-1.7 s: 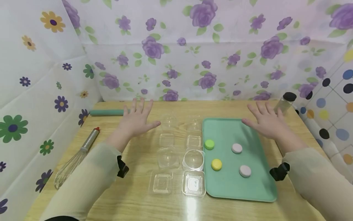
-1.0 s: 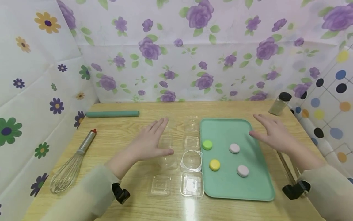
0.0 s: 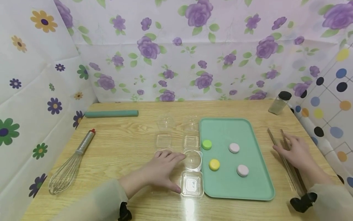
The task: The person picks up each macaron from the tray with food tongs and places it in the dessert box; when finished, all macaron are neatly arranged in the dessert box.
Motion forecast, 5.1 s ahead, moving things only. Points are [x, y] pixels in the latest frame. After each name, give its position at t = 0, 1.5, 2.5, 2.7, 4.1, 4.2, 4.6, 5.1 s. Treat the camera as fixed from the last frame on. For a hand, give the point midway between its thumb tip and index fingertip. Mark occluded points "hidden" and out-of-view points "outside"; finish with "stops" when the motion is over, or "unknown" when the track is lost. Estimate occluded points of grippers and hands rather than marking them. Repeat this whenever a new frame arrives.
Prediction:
metal food tongs: [289, 162] [279, 150] [277, 161] [275, 164] [271, 166] [267, 167] [247, 171] [233, 176]
pale pink macaron: [243, 170] [243, 170] [243, 170] [243, 170] [234, 165] [229, 166] [211, 173] [198, 179]
left hand: [182, 171] [186, 180] stops
right hand: [273, 139] [264, 139] [247, 154] [247, 158] [242, 167] [238, 167] [221, 173] [209, 179]

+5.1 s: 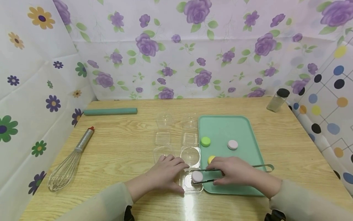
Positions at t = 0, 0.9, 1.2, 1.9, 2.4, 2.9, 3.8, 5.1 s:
metal food tongs: [232, 173] [230, 176] [228, 177] [228, 178] [240, 171] [251, 162] [270, 151] [249, 142]
pale pink macaron: [197, 176] [194, 179] [192, 180] stops
pale pink macaron: [233, 144] [233, 144] [233, 144] [233, 144] [233, 144] [233, 144] [233, 144] [209, 140]
left hand: [184, 178] [185, 178] [185, 178] [185, 177] [174, 175] [161, 179] [156, 178] [157, 179]
right hand: [207, 175] [204, 178] [203, 179] [202, 179] [213, 171] [223, 160] [243, 146] [221, 142]

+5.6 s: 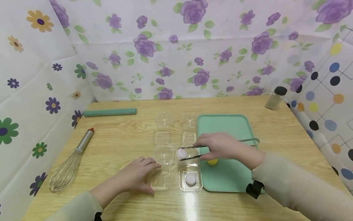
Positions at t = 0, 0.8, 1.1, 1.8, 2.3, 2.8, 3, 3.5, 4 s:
metal food tongs: [218, 148] [198, 166] [195, 169] [194, 170] [196, 169] [221, 163] [234, 157] [250, 154] [254, 159]
pale pink macaron: [181, 153] [163, 175] [161, 178] [158, 180] stops
left hand: [156, 178] [156, 178] [156, 177] [156, 177] [156, 177] [155, 178] [156, 177] [160, 167] [166, 156]
right hand: [194, 153] [176, 172] [173, 174] [174, 175] [175, 174] [195, 164] [205, 157] [220, 153] [224, 158]

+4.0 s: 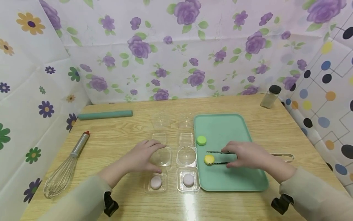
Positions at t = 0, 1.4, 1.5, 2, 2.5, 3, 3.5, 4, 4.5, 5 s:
metal food tongs: [250, 158] [248, 160] [248, 160] [248, 160] [244, 148] [227, 137] [219, 136] [218, 136] [218, 136] [223, 136]
yellow macaron: [209, 160] [209, 160] [209, 160] [210, 159] [206, 145] [193, 134] [188, 135] stops
left hand: [163, 157] [179, 133] [180, 134] [181, 134] [181, 133] [181, 134] [181, 134] [181, 134] [181, 134] [176, 131]
right hand: [221, 158] [220, 161] [220, 160] [220, 159] [216, 147] [202, 136] [196, 136] [195, 136] [196, 136] [200, 134]

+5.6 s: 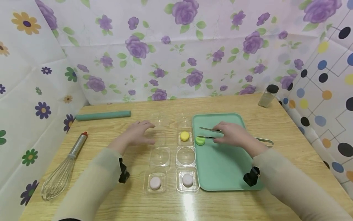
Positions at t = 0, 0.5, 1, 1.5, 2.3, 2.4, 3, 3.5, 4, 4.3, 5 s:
metal food tongs: [234, 138] [238, 140] [237, 141] [235, 141] [236, 140] [236, 140] [235, 135] [213, 132] [196, 131] [194, 132] [192, 133]
green macaron: [200, 141] [200, 141] [200, 141] [200, 139] [201, 137] [201, 136] [199, 131] [180, 130] [166, 132] [164, 133] [163, 135]
right hand: [210, 135] [213, 137] [212, 141] [211, 140] [212, 139] [212, 139] [210, 134] [190, 132] [175, 133] [173, 134] [171, 135]

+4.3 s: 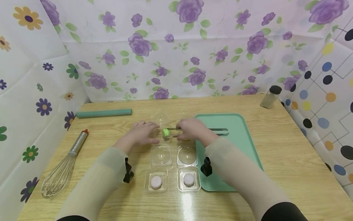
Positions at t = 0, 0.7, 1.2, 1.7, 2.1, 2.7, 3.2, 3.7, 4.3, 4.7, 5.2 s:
metal food tongs: [196, 132] [194, 133] [195, 133] [197, 134] [197, 134] [197, 135] [204, 134] [232, 138] [276, 150] [287, 153] [289, 156]
right hand: [175, 133] [173, 134] [176, 135] [178, 135] [178, 136] [177, 135] [183, 135] [208, 133] [253, 133] [267, 135] [271, 140]

